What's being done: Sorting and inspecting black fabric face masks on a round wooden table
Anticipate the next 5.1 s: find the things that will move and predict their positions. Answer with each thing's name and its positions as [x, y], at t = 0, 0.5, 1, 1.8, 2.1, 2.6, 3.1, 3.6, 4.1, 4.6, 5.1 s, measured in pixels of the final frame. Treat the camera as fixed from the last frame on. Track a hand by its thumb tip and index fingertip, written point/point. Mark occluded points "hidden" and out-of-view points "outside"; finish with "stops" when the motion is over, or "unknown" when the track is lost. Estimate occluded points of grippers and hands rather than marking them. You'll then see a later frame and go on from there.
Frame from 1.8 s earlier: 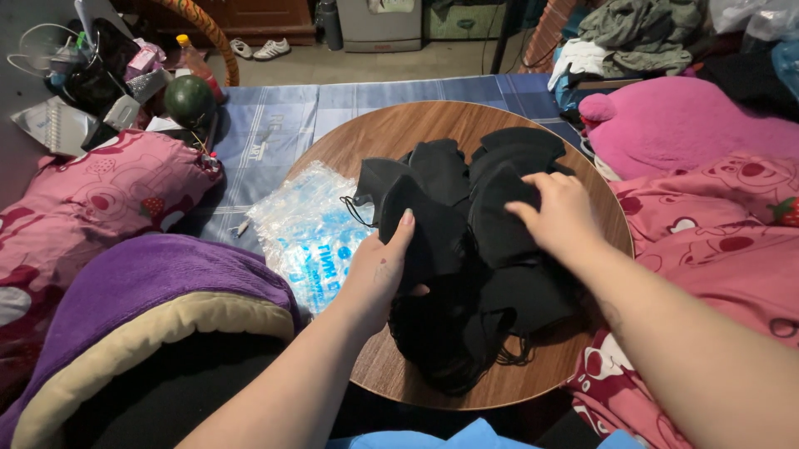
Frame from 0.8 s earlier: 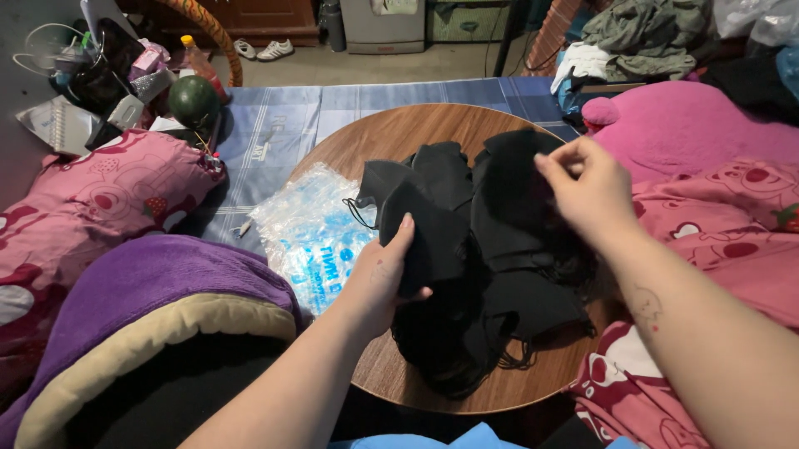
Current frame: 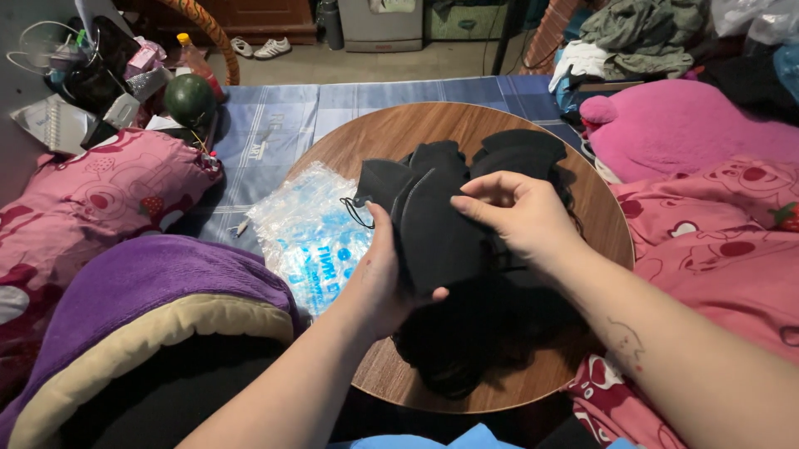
stack of black face masks: [431, 243] [440, 244] [440, 241] [437, 236] [421, 230] [428, 235] [435, 238] [433, 238] [427, 236] [422, 245] [426, 246]
black fabric face mask: hidden hidden hidden hidden hidden [505, 220] [503, 217] [510, 203] [485, 191] [439, 220] [437, 234]
left hand: [372, 190]/[437, 220] [414, 196]/[452, 232] [447, 224]/[455, 246] [452, 224]/[458, 265] [403, 196]/[421, 231] [412, 203]/[423, 235] [420, 210]/[428, 238] [418, 211]/[429, 238] [409, 206]/[425, 235] [376, 189]/[434, 215] [372, 189]/[436, 214]
right hand: [456, 203]/[465, 187] [450, 207]/[456, 195] [450, 205]/[441, 190] [433, 231]/[428, 176] [480, 245]/[478, 188] [509, 241]/[535, 192] [509, 232]/[528, 194] [533, 172]/[547, 174] [503, 167]/[522, 143] [454, 205]/[461, 186] [449, 214]/[457, 196]

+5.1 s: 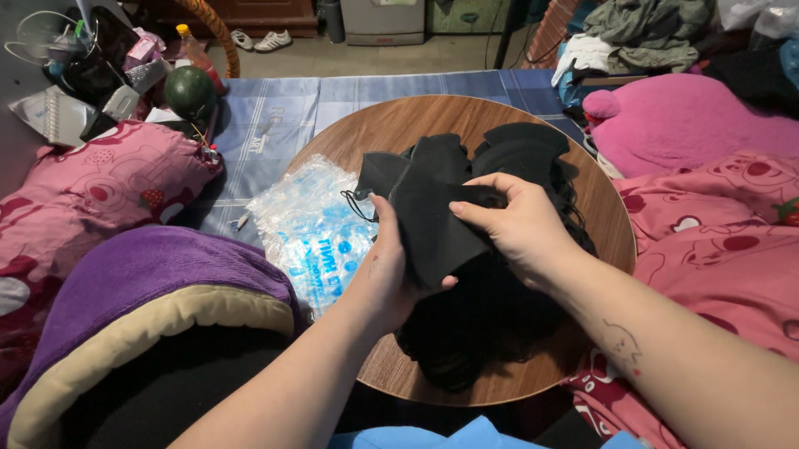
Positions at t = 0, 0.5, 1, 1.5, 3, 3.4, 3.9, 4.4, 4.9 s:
left hand: [373, 181]/[438, 207] [431, 205]/[445, 223] [455, 219]/[455, 242] [467, 228]/[462, 260] [408, 191]/[423, 230] stops
right hand: [451, 207]/[458, 189] [454, 203]/[467, 176] [442, 205]/[445, 164] [422, 227]/[416, 202] [508, 244]/[532, 187] [516, 220]/[535, 193] [533, 203]/[539, 198] [529, 205]/[537, 195] [535, 185]/[545, 180]

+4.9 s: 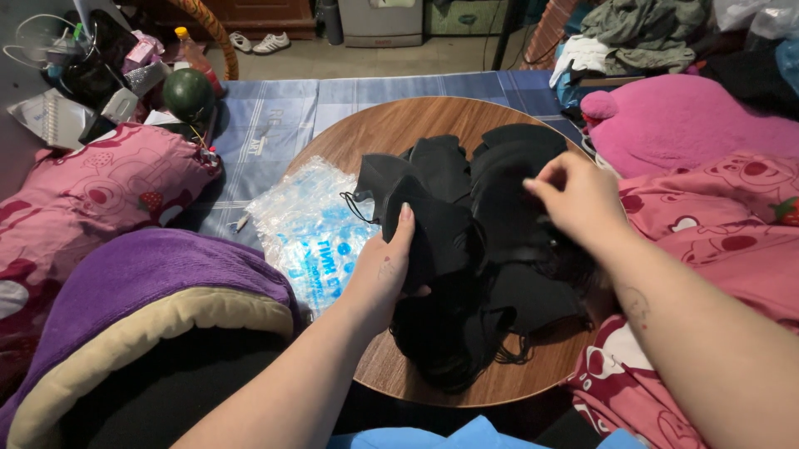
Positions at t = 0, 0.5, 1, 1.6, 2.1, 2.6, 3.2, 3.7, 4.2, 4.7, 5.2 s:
stack of black face masks: [432, 232] [434, 234] [437, 241] [443, 232] [430, 224] [455, 234] [482, 205] [480, 211] [480, 212] [474, 217] [486, 216]
black fabric face mask: [511, 207] [508, 177] [448, 232] [446, 232] hidden hidden hidden hidden hidden hidden hidden
clear plastic bag with blue print: [316, 247] [316, 247] [316, 247] [316, 247] [316, 247] [316, 247] [328, 246] [334, 250] [333, 243] [335, 198] [413, 217]
left hand: [410, 196]/[421, 233] [413, 197]/[436, 232] [387, 184]/[448, 224] [439, 206]/[452, 235] [428, 194]/[440, 226] [459, 222]/[463, 255] [352, 268]/[328, 269] [342, 242]/[310, 255] [305, 216]/[308, 235] [278, 159]/[292, 162] [351, 175]/[363, 184]
right hand: [533, 185]/[543, 181] [537, 131]/[535, 129] [460, 202]/[460, 190] [473, 230]/[470, 184] [495, 219]/[486, 185] [452, 210]/[451, 225] [495, 161]/[493, 184] [482, 172]/[480, 185] [480, 176]/[477, 186] [476, 179]/[469, 191] [484, 173]/[478, 191]

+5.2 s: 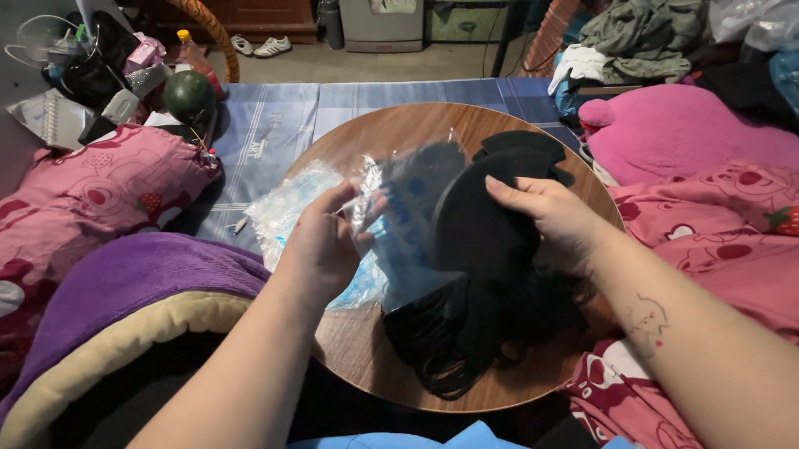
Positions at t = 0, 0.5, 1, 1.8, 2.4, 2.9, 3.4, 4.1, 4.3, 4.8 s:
stack of black face masks: [484, 222] [499, 232] [478, 249] [459, 258] [468, 255] [478, 251] [475, 249] [481, 255] [476, 245] [462, 223]
clear plastic bag with blue print: [412, 222] [424, 235] [399, 168] [423, 184] [417, 179] [412, 182] [408, 177] [424, 199] [426, 189] [436, 206]
left hand: [351, 179]/[363, 188] [377, 184]/[418, 196] [384, 181]/[399, 163] [420, 207]/[440, 197] [434, 217]/[440, 174] [448, 231]/[463, 203] [438, 222]/[451, 206] [466, 249]/[478, 218] [460, 238]/[471, 209] [480, 252]/[493, 225]
right hand: [483, 180]/[477, 197] [493, 197]/[489, 208] [465, 219]/[458, 209] [446, 243]/[450, 233] [450, 212]/[449, 229] [462, 210]/[455, 222] [475, 207]/[463, 217] [464, 207]/[459, 218] [454, 210]/[453, 209] [454, 217]/[448, 221]

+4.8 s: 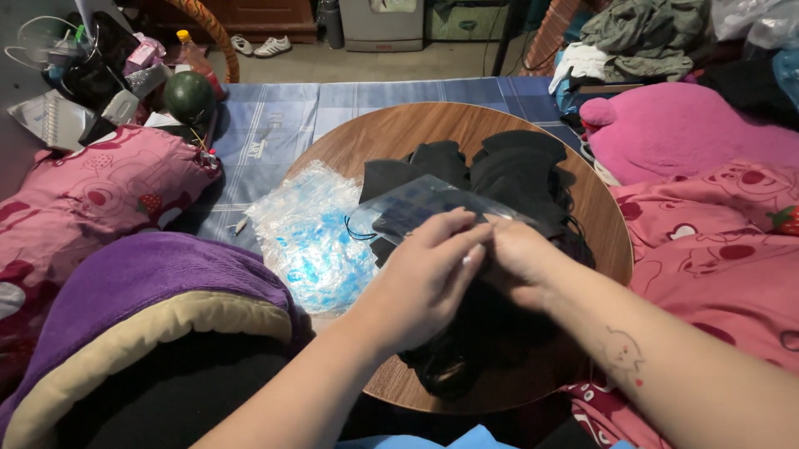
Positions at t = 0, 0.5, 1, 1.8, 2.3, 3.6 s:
stack of black face masks: [462, 224] [470, 233] [507, 193] [462, 254] [433, 213] [453, 224]
clear plastic bag with blue print: [434, 208] [458, 225] [510, 191] [483, 251] [446, 197] [447, 226]
left hand: [479, 255]/[492, 227] [515, 285]/[530, 265] [510, 301]/[529, 282] [437, 222]/[443, 246] [388, 192]/[398, 200] [437, 214]/[443, 227]
right hand: [454, 218]/[447, 222] [488, 210]/[481, 222] [513, 171]/[526, 151] [474, 258]/[465, 234] [514, 175]/[511, 189] [495, 171]/[490, 200]

